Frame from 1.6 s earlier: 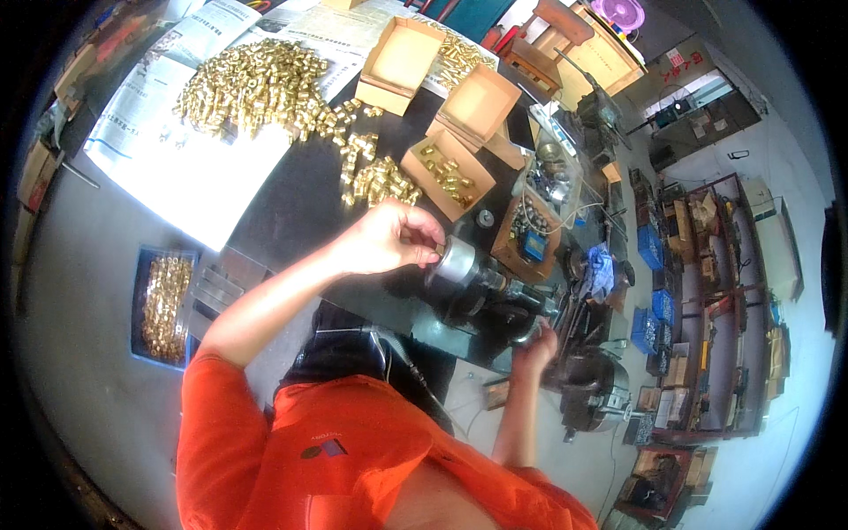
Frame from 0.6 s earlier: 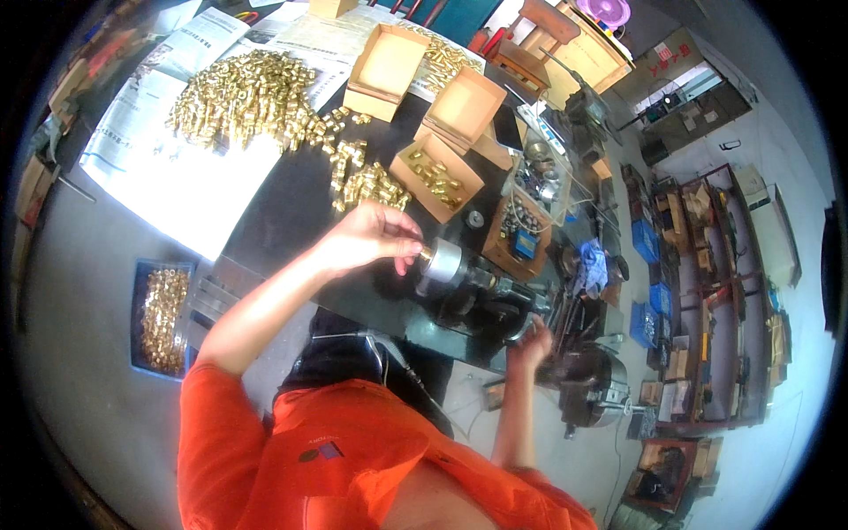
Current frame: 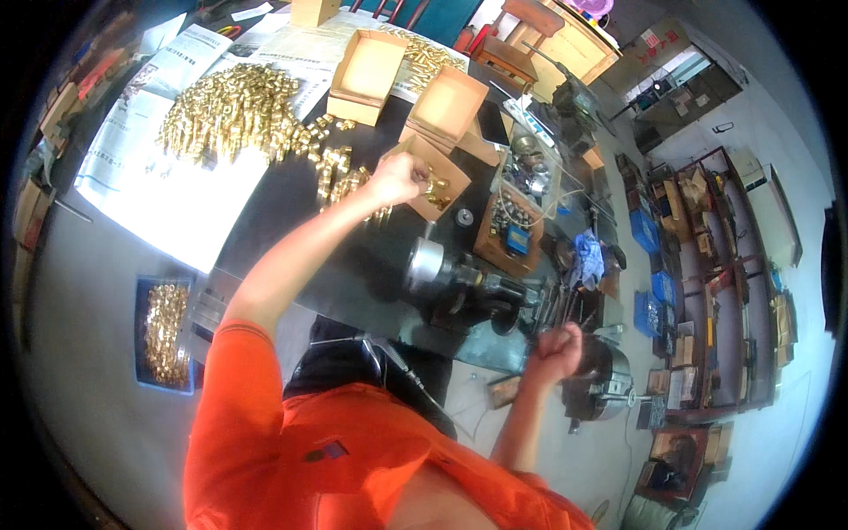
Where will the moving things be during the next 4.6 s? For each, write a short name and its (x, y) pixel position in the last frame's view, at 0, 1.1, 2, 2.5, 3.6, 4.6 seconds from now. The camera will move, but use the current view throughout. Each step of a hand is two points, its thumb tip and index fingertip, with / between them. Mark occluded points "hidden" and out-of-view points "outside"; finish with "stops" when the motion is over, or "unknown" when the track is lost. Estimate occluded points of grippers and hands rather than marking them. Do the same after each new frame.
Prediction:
small brass fitting: hidden (395, 241) (414, 251) (418, 253) (415, 254) hidden
metal crank handle: (541, 334) (523, 323) (528, 337) (537, 330) (540, 296) (554, 312)
left hand: (422, 185)/(422, 178) (389, 242)/(389, 237) (411, 254)/(413, 251) (415, 259)/(416, 253) (411, 252)/(404, 250) (417, 246)/(404, 255)
right hand: (578, 336)/(566, 326) (537, 317)/(531, 311) (553, 335)/(544, 330) (563, 333)/(555, 327) (560, 268)/(550, 262) (589, 302)/(581, 297)

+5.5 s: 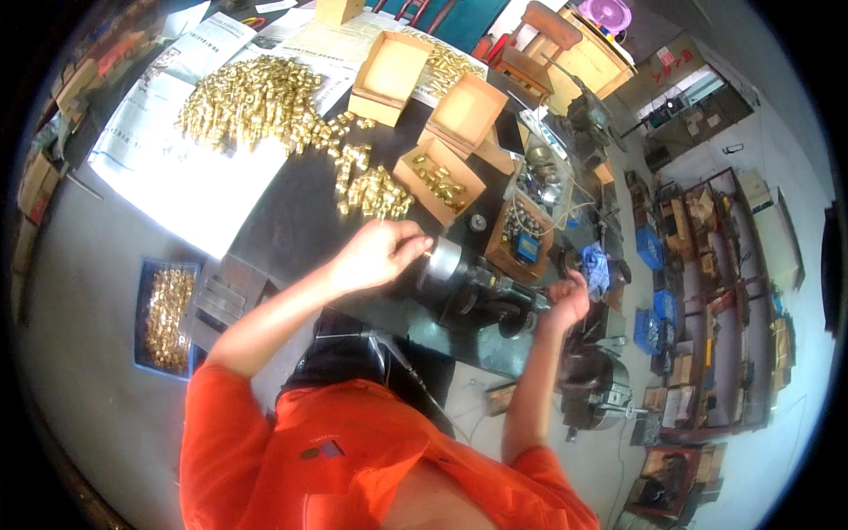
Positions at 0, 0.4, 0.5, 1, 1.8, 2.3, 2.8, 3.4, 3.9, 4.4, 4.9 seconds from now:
small brass fitting: (428, 252) (429, 221) hidden hidden hidden hidden hidden hidden hidden hidden hidden
metal crank handle: (549, 299) (536, 342) (530, 345) (524, 333) (525, 331) (528, 333) (529, 337) (532, 332) (551, 331) (540, 312) (549, 304)
left hand: (428, 242)/(417, 253) (430, 213)/(424, 221) (437, 199)/(429, 201) (377, 223)/(371, 211) (378, 232)/(370, 226) (422, 255)/(425, 251) (422, 249)/(427, 250) (426, 246)/(431, 252) (425, 254)/(433, 250) (430, 257)/(434, 250) (434, 253)/(435, 253)
right hand: (577, 282)/(570, 273) (571, 346)/(560, 339) (555, 343)/(545, 337) (541, 334)/(538, 328) (542, 333)/(538, 325) (545, 336)/(540, 327) (548, 337)/(541, 330) (551, 333)/(544, 327) (586, 321)/(579, 315) (547, 295)/(543, 285) (551, 291)/(546, 281)

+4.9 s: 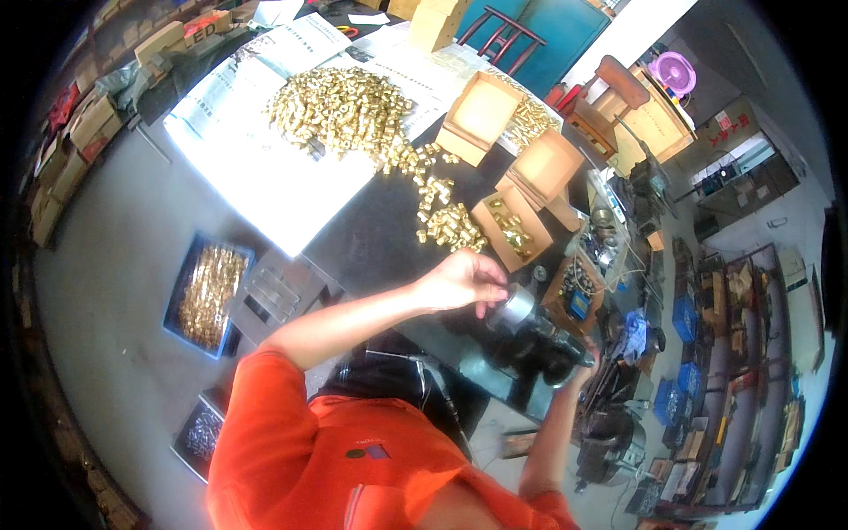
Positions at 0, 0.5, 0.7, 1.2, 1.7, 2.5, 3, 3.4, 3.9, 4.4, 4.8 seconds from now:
small brass fitting: hidden hidden hidden hidden hidden hidden hidden (464, 264) (501, 294) stops
metal crank handle: (586, 358) (580, 391) (560, 383) (596, 373) (555, 387) (561, 385) (561, 386) (560, 381) (563, 385) (594, 366) (569, 375)
left hand: (502, 295)/(503, 295) (498, 291)/(497, 291) (496, 290)/(494, 291) (499, 240)/(501, 237) (466, 236)/(467, 229) (438, 247)/(439, 239) (439, 253)/(439, 243) (464, 266)/(467, 262) (495, 295)/(499, 292) (489, 300)/(499, 292) (491, 301)/(499, 289)
right hand: (590, 346)/(587, 336) (607, 393)/(601, 386) (578, 379)/(572, 372) (625, 375)/(620, 365) (576, 380)/(571, 375) (579, 381)/(574, 375) (578, 380)/(574, 375) (576, 382)/(573, 375) (580, 388)/(576, 381) (627, 354)/(622, 344) (581, 361)/(577, 353)

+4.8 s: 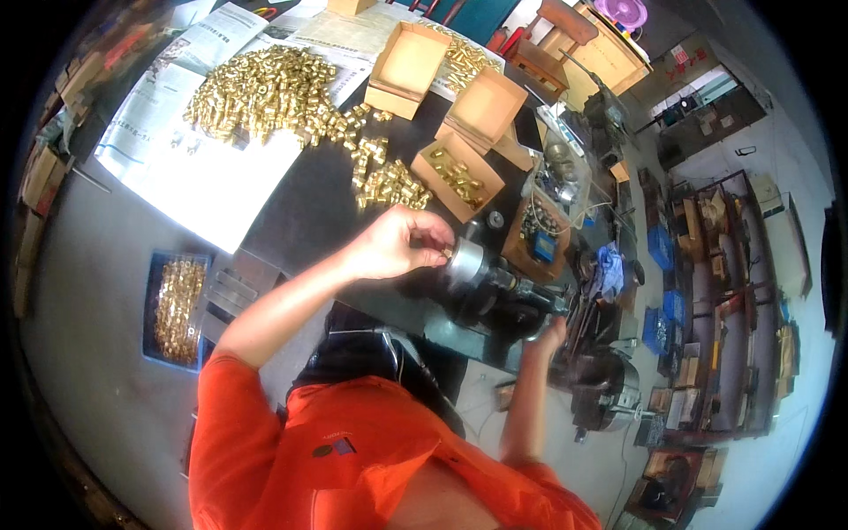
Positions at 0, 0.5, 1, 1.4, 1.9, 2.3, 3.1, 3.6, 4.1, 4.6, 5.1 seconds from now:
small brass fitting: (448, 253) (452, 251) (448, 254) (445, 225) hidden hidden hidden hidden hidden hidden hidden
metal crank handle: (549, 325) (562, 306) (552, 342) (562, 302) (537, 341) (538, 330) (543, 334) (555, 343) (561, 308) (561, 307) (552, 342)
left hand: (443, 261)/(450, 246) (451, 250)/(447, 254) (442, 248)/(441, 251) (442, 221)/(441, 220) (421, 198)/(413, 188) (399, 215)/(396, 207) (443, 251)/(447, 246) (446, 257)/(450, 249) (444, 259)/(451, 249) (454, 245)/(449, 253) (449, 237)/(444, 249)
right hand: (559, 308)/(553, 300) (567, 292)/(560, 284) (582, 343)/(572, 337) (588, 281)/(579, 273) (564, 336)/(555, 332) (555, 325)/(550, 320) (558, 327)/(552, 320) (585, 344)/(574, 336) (569, 292)/(561, 282) (567, 286)/(560, 276) (578, 344)/(571, 335)

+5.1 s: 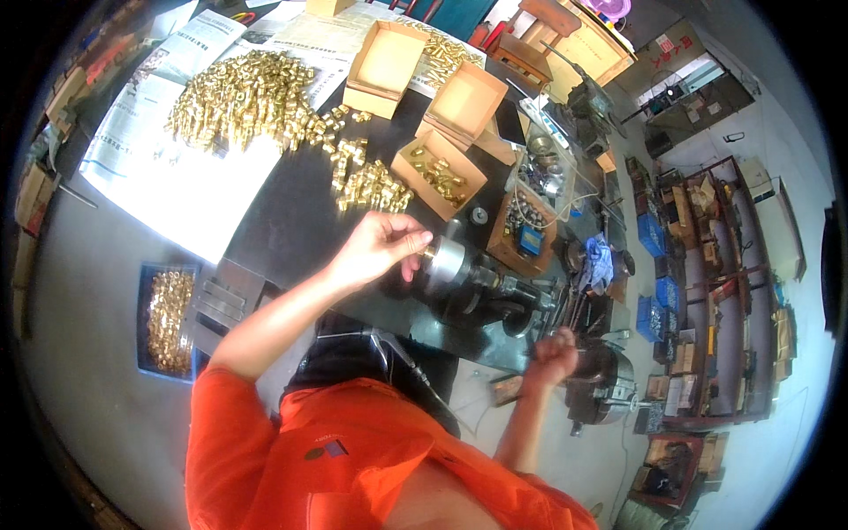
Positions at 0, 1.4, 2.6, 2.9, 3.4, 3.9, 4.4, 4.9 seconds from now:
metal crank handle: (542, 337) (530, 326) (530, 331) (531, 332) (554, 330) (560, 304) (550, 295) (541, 335)
left hand: (430, 236)/(426, 249) (385, 215)/(380, 204) (419, 247)/(423, 241) (428, 249)/(431, 245) (425, 254)/(431, 247) stops
right hand: (569, 338)/(562, 329) (546, 317)/(539, 312) (549, 320)/(542, 314) (551, 326)/(544, 320) (594, 319)/(585, 313) (595, 283)/(589, 277) (569, 269)/(560, 262) (574, 334)/(565, 328)

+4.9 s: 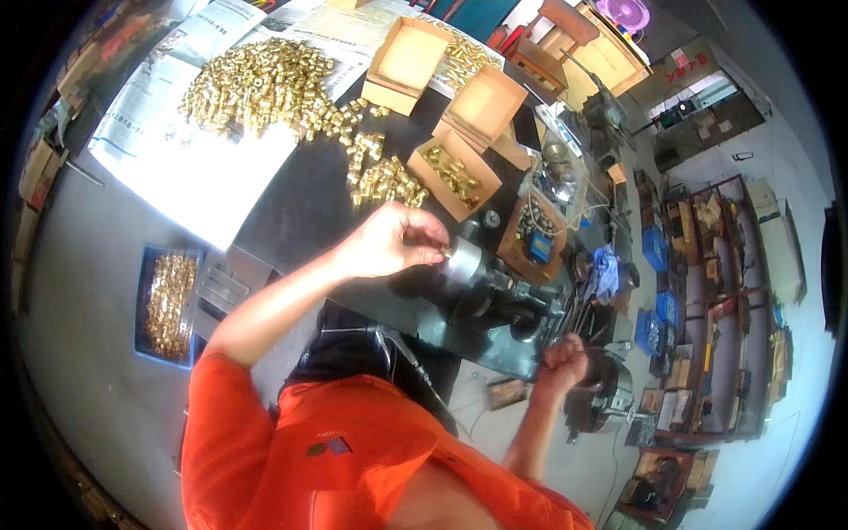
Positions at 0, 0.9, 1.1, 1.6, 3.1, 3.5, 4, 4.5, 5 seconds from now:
small brass fitting: (448, 252) (447, 252) (452, 251) (449, 212) hidden hidden hidden hidden hidden
small brass fitting: hidden hidden hidden hidden hidden (424, 242) (450, 251) stops
metal crank handle: (549, 342) (540, 343) (557, 310) (554, 344) (536, 349) (536, 349) (537, 343) (567, 317) (538, 330)
left hand: (438, 260)/(445, 249) (441, 251)/(444, 245) (445, 247)/(445, 244) (446, 206)/(445, 205) (389, 236)/(386, 226) (420, 241)/(426, 236) (444, 252)/(449, 247) (440, 259)/(450, 247) (440, 261)/(448, 248)
right hand: (578, 342)/(570, 335) (567, 339)/(557, 330) (563, 292)/(557, 283) (582, 348)/(573, 338) outside (597, 391)/(594, 375) (562, 342)/(553, 328) (603, 304)/(599, 295) (553, 315)/(546, 309)

